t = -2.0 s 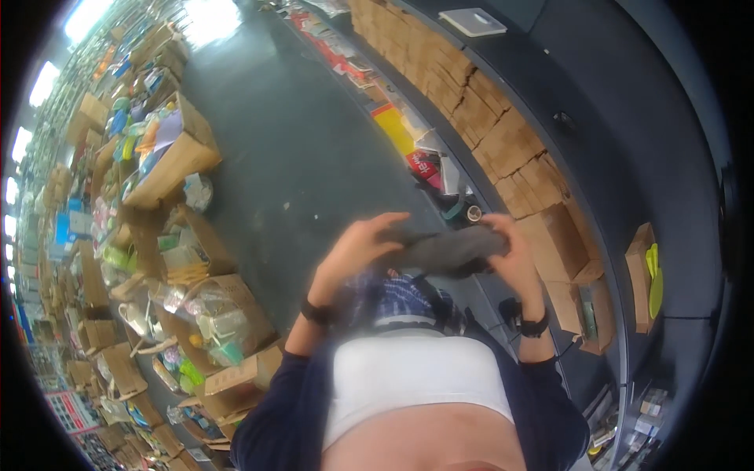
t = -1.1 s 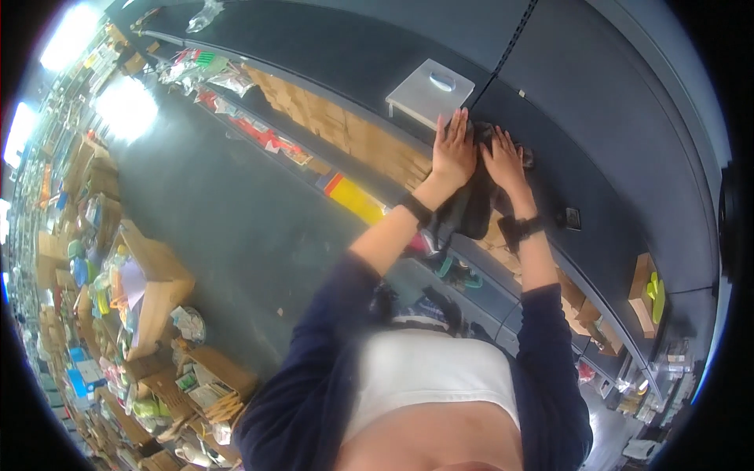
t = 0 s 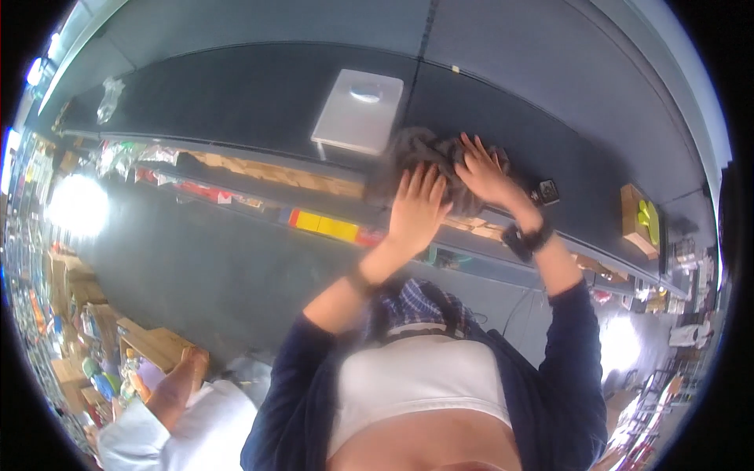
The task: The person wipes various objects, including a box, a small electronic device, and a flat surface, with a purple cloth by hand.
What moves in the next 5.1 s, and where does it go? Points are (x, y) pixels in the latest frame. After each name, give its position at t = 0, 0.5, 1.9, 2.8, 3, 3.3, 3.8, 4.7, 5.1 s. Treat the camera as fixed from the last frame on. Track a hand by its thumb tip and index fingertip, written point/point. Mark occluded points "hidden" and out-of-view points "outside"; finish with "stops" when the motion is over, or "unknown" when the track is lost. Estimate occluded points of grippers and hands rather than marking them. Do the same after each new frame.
purple and gray cloth: (438, 162) (417, 188) (542, 239) (598, 247) (617, 260) (632, 262) (636, 262) (638, 274) (634, 267)
left hand: (451, 208)/(440, 179) (409, 225)/(416, 205) (499, 224)/(513, 208) (588, 257)/(600, 243) (607, 266)/(619, 255) (625, 270)/(635, 259) (624, 272)/(634, 258) (635, 283)/(642, 274) (628, 280)/(635, 270)
right hand: (456, 169)/(461, 141) (431, 196)/(435, 174) (557, 255)/(570, 236) (592, 267)/(604, 251) (613, 274)/(623, 261) (631, 272)/(637, 262) (635, 273)/(641, 262) (633, 285)/(640, 275) (628, 281)/(636, 270)

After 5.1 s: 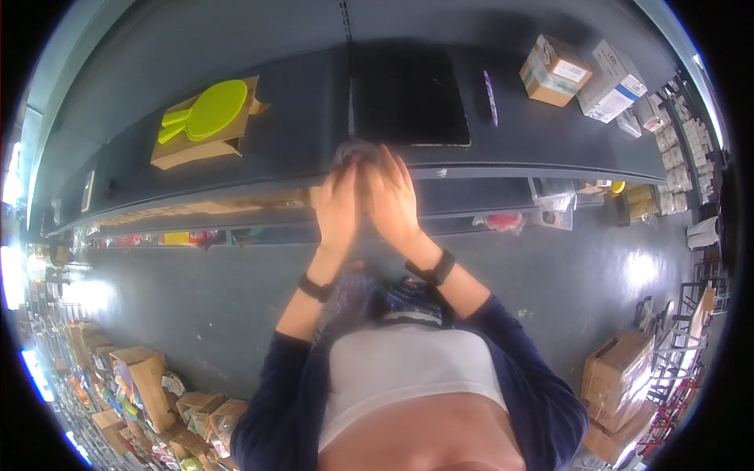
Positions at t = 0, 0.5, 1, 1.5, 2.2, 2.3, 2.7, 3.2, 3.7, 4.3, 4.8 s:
purple and gray cloth: (357, 165) (439, 216) (433, 162) (427, 159) (414, 157) (444, 154) (537, 152) (479, 149) (550, 147) (498, 138) (475, 133)
left hand: (353, 192)/(356, 168) (425, 229)/(435, 215) (412, 183)/(418, 167) (406, 185)/(411, 168) (402, 193)/(405, 171) (430, 189)/(433, 168) (527, 180)/(529, 158) (477, 185)/(472, 170) (549, 175)/(543, 155) (502, 183)/(491, 156) (488, 160)/(478, 135)
right hand: (371, 192)/(371, 166) (466, 215)/(464, 197) (465, 180)/(460, 155) (428, 188)/(435, 162) (416, 188)/(421, 165) (445, 184)/(453, 161) (538, 175)/(546, 156) (489, 177)/(487, 154) (552, 170)/(553, 152) (510, 168)/(506, 144) (480, 142)/(476, 123)

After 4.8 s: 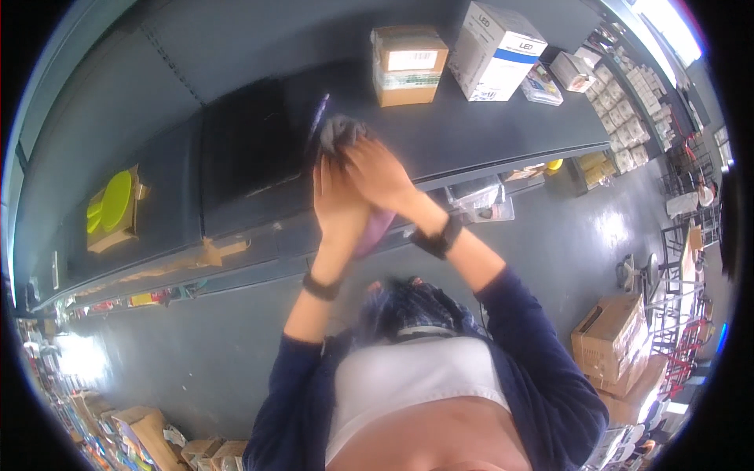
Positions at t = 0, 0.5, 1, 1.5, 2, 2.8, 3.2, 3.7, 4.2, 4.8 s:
purple and gray cloth: (345, 159) (427, 154) (528, 135) (540, 146) (530, 139) (547, 125) (565, 143) (566, 126) (565, 137) (543, 158)
left hand: (364, 184)/(347, 160) (441, 190)/(432, 161) (530, 162)/(529, 139) (533, 180)/(535, 156) (532, 175)/(529, 152) (558, 159)/(553, 138) (571, 171)/(566, 149) (573, 153)/(570, 135) (565, 160)/(562, 147) (545, 183)/(543, 171)
right hand: (353, 167)/(346, 147) (434, 180)/(442, 150) (532, 148)/(535, 129) (536, 165)/(541, 146) (526, 159)/(530, 139) (552, 142)/(551, 123) (571, 162)/(568, 143) (568, 145)/(566, 127) (568, 149)/(566, 136) (547, 173)/(545, 159)

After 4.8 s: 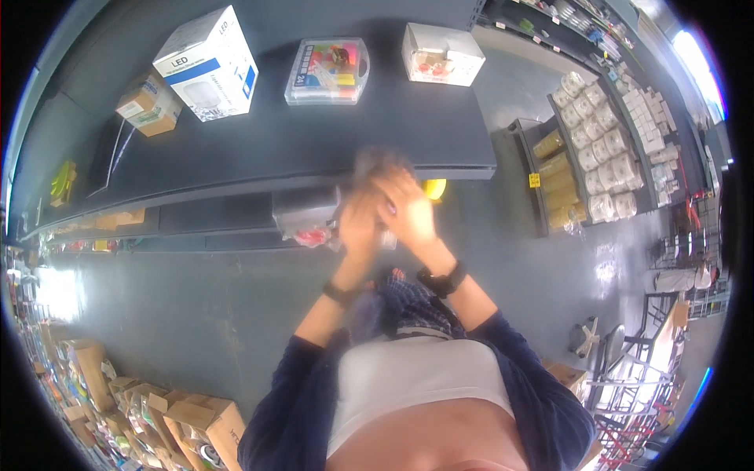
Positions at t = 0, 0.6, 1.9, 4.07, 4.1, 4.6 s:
purple and gray cloth: (379, 179) (370, 171) (509, 213) (619, 137) stops
left hand: (380, 213)/(375, 196) (361, 214)/(367, 191) (490, 190)/(499, 186) (615, 133)/(624, 130) stops
right hand: (382, 200)/(378, 180) (381, 194)/(375, 177) (538, 216)/(541, 207) (618, 145)/(621, 144) (619, 142)/(622, 142) (621, 134)/(624, 134)

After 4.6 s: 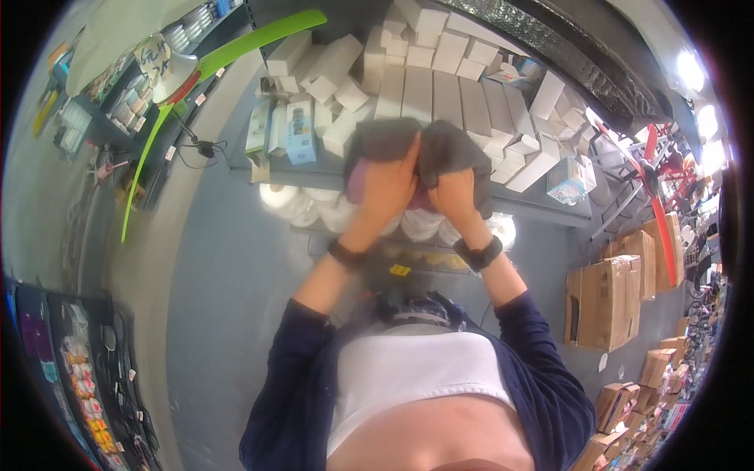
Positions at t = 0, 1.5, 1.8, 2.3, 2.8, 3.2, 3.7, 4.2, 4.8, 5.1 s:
purple and gray cloth: (418, 159) (433, 142) (429, 140) (411, 148) (408, 151) (395, 158) (397, 159) (411, 172) (394, 173) (390, 177)
left hand: (412, 174)/(415, 139) (419, 146)/(425, 120) (406, 158)/(411, 123) (390, 140)/(398, 113) (390, 147)/(404, 120) (376, 146)/(370, 135) (396, 148)/(389, 108) (380, 196)/(387, 165) (379, 187)/(380, 162) (364, 191)/(365, 162)
right hand: (428, 172)/(427, 157) (425, 116)/(430, 96) (412, 113)/(410, 99) (417, 158)/(416, 142) (415, 171)/(416, 158) (389, 181)/(383, 161) (393, 187)/(394, 172) (410, 198)/(416, 170) (398, 197)/(393, 173) (388, 205)/(382, 182)

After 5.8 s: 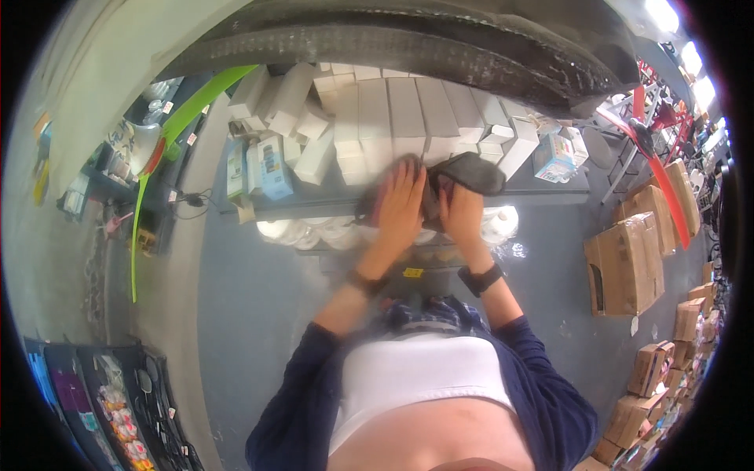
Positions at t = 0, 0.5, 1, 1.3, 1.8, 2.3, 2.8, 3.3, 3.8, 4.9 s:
purple and gray cloth: (432, 184) (435, 186) (434, 172) (436, 179) (429, 174) (445, 171) (440, 190) (487, 182) (496, 188) (462, 204)
left hand: (416, 206)/(421, 170) (435, 208)/(445, 172) (427, 194)/(432, 157) (425, 206)/(429, 169) (424, 207)/(423, 166) (441, 206)/(443, 163) (435, 217)/(438, 181) (469, 204)/(483, 166) (479, 215)/(488, 180) (453, 229)/(458, 206)
right hand: (440, 195)/(444, 183) (446, 213)/(447, 189) (439, 191)/(439, 169) (437, 199)/(436, 178) (433, 201)/(431, 172) (453, 180)/(453, 156) (442, 203)/(442, 180) (487, 185)/(505, 172) (493, 192)/(503, 174) (461, 220)/(463, 196)

